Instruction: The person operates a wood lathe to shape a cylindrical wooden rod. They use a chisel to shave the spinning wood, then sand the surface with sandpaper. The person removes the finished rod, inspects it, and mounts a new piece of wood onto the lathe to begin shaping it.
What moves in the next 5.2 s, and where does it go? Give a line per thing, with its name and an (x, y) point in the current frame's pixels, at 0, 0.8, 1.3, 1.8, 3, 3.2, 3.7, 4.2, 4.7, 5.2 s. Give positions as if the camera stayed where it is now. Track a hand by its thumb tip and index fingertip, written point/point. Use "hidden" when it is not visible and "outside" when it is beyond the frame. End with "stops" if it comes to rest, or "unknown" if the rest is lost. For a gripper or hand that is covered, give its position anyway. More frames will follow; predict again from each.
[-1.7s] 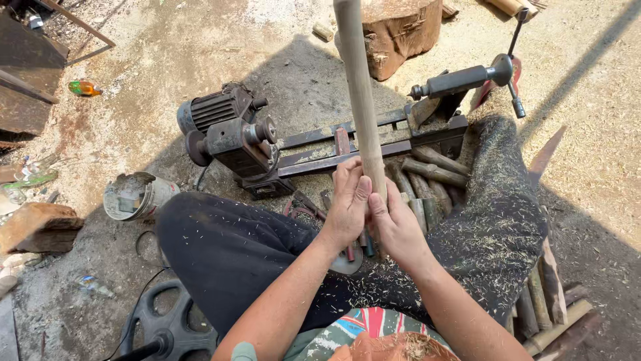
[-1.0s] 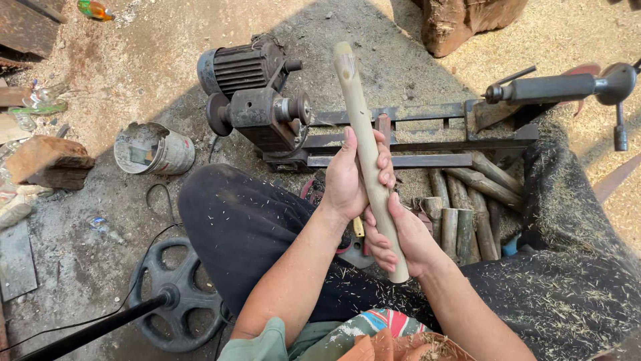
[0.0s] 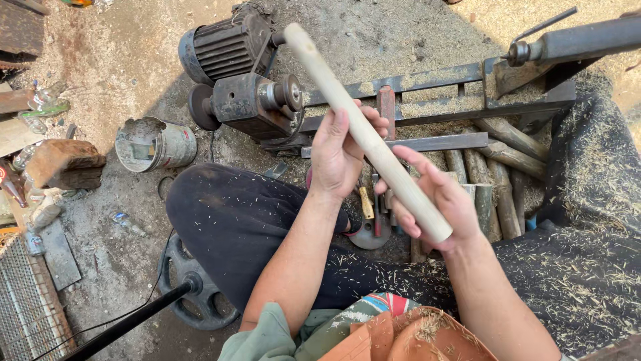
smooth pale turned wooden rod: (368, 135) (385, 119) (390, 124) (392, 142) (395, 143) (376, 121) (418, 96) (424, 95) (218, 157) (207, 160)
left hand: (334, 111)/(354, 104) (320, 114)/(325, 101) (312, 114)/(333, 105) (319, 119)/(342, 115) (412, 96)/(398, 102) (386, 65)/(378, 77) (435, 116)/(423, 118) (431, 103)/(425, 99) (226, 146)/(237, 139) (238, 178)/(217, 177)
right hand: (439, 160)/(401, 157) (486, 146)/(504, 106) (458, 166)/(478, 127) (433, 188)/(465, 157) (377, 182)/(384, 177) (378, 192)/(384, 197) (411, 151)/(391, 166) (414, 155)/(417, 130) (329, 200)/(328, 195) (336, 181)/(336, 184)

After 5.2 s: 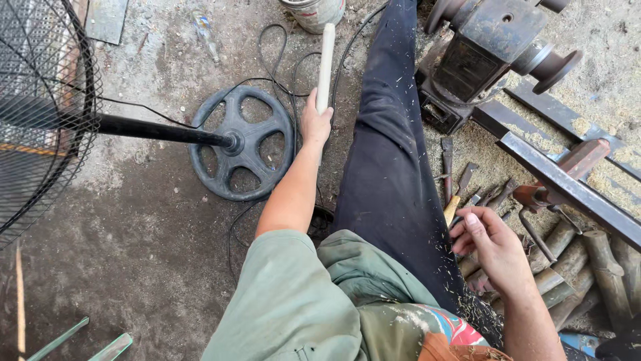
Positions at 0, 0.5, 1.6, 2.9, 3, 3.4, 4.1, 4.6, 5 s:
smooth pale turned wooden rod: (324, 68) (389, 87) hidden hidden hidden hidden hidden hidden hidden
rough greenish wooden stick: (612, 301) (612, 301) (612, 301) (569, 298) (602, 306) outside outside (625, 184) (602, 179)
left hand: (328, 108)/(310, 88) (432, 166)/(430, 162) outside (518, 306)/(525, 273) (525, 317)/(531, 289) outside/(575, 354) outside (626, 153)/(614, 153) (596, 153)/(589, 152)
right hand: (472, 218)/(458, 216) (508, 293)/(507, 289) outside (564, 305)/(586, 299) (577, 307)/(601, 300) outside outside outside outside

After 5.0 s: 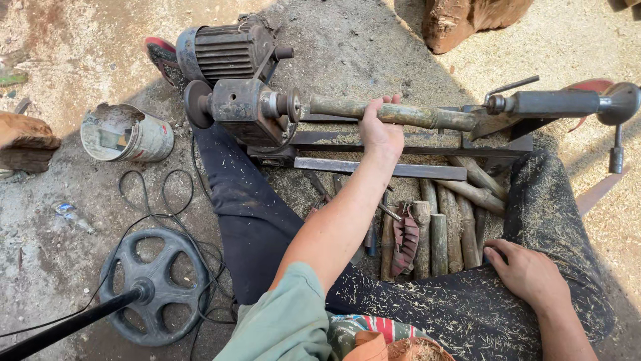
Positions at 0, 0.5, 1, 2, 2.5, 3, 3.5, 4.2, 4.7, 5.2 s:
rough greenish wooden stick: (394, 113) (388, 113) (381, 114) (385, 114) (379, 110) (372, 112) (368, 115) stops
metal tailstock handwheel with spoke handles: (620, 103) (620, 103) (620, 103) (620, 103) (620, 103) (620, 120) (612, 121) (610, 132) (610, 130) (611, 125)
left hand: (378, 99)/(378, 100) (377, 100)/(370, 101) (378, 101)/(362, 100) (378, 100)/(371, 101) (359, 93)/(363, 100) (352, 93)/(358, 102) stops
right hand: (488, 251)/(488, 245) (486, 255)/(487, 250) (488, 253)/(491, 246) (482, 250)/(484, 244) (572, 199)/(566, 202) outside outside/(623, 100) outside outside/(633, 100) outside/(613, 101)

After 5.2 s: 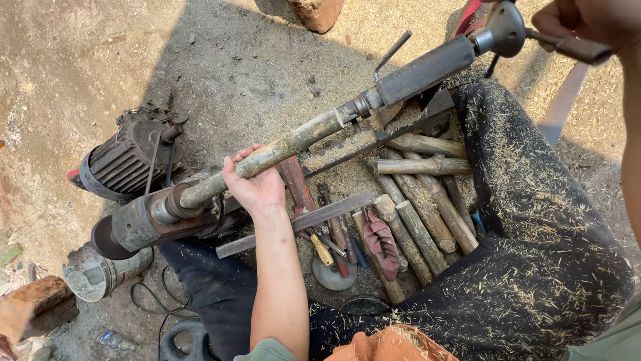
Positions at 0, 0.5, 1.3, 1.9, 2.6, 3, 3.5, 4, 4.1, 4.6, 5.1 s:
rough greenish wooden stick: (263, 158) (264, 158) (261, 163) (295, 157) (268, 173) (281, 156) (275, 155) (267, 160) (265, 166) stops
metal tailstock handwheel with spoke handles: (506, 29) (512, 40) (497, 45) (499, 50) (502, 56) (506, 49) (512, 40) (518, 31) (507, 38) (506, 44) (505, 45)
left hand: (226, 159)/(235, 163) (225, 159)/(235, 164) (224, 159)/(233, 164) (252, 156)/(260, 160) (232, 171)/(241, 176) (240, 162)/(249, 166) (235, 160)/(244, 166) (227, 163)/(236, 168) stops
right hand: outside outside (521, 10)/(500, 42) (473, 12)/(453, 13) (511, 23)/outside (454, 21)/(436, 10) (464, 15)/(450, 12) (518, 3)/(495, 10) outside/(496, 4) outside/(490, 16) (521, 8)/(496, 32)

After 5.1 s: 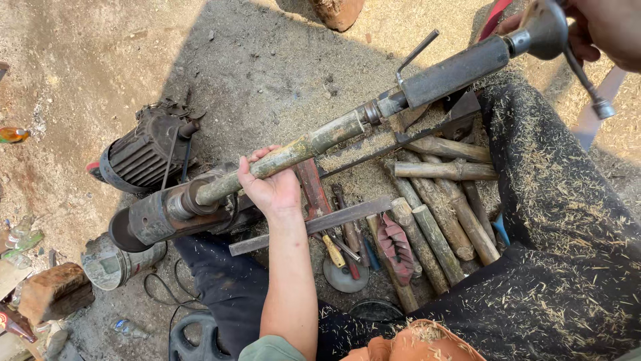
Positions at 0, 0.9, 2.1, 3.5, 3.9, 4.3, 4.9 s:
metal tailstock handwheel with spoke handles: (545, 29) (543, 40) (549, 35) (481, 12) (545, 24) (556, 6) (564, 21)
left hand: (241, 158)/(250, 163) (241, 163)/(251, 168) (246, 162)/(254, 166) (458, 109)/(452, 77) (516, 30)/(507, 7) (529, 3)/(517, 1) (529, 22)/(519, 22)
right hand: outside/(535, 15) (571, 16)/(542, 40) (590, 29)/(558, 57) outside outside (594, 28)/(571, 42) outside

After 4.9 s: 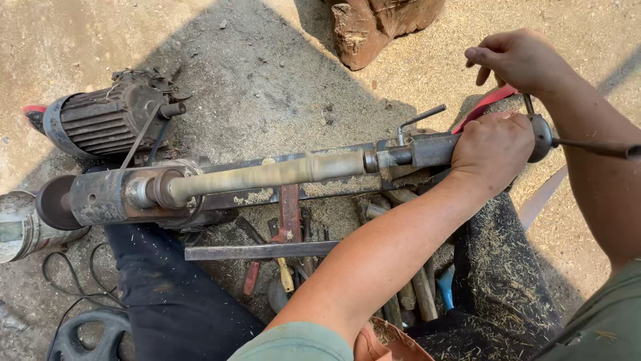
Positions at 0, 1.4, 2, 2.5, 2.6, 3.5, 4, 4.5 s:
metal tailstock handwheel with spoke handles: (537, 137) (521, 139) (523, 146) (530, 140) (530, 144) (527, 143) (525, 143) (549, 114)
left hand: (516, 131)/(508, 128) (491, 136)/(490, 136) (498, 130)/(494, 130) (507, 131)/(500, 130) (510, 129)/(503, 120) (522, 114)/(514, 115) (510, 130)/(504, 128) (528, 118)/(522, 104)
right hand: (472, 54)/(479, 68) (511, 108)/(505, 119) (551, 119)/(548, 119) (480, 91)/(484, 102) (492, 96)/(494, 110) unknown

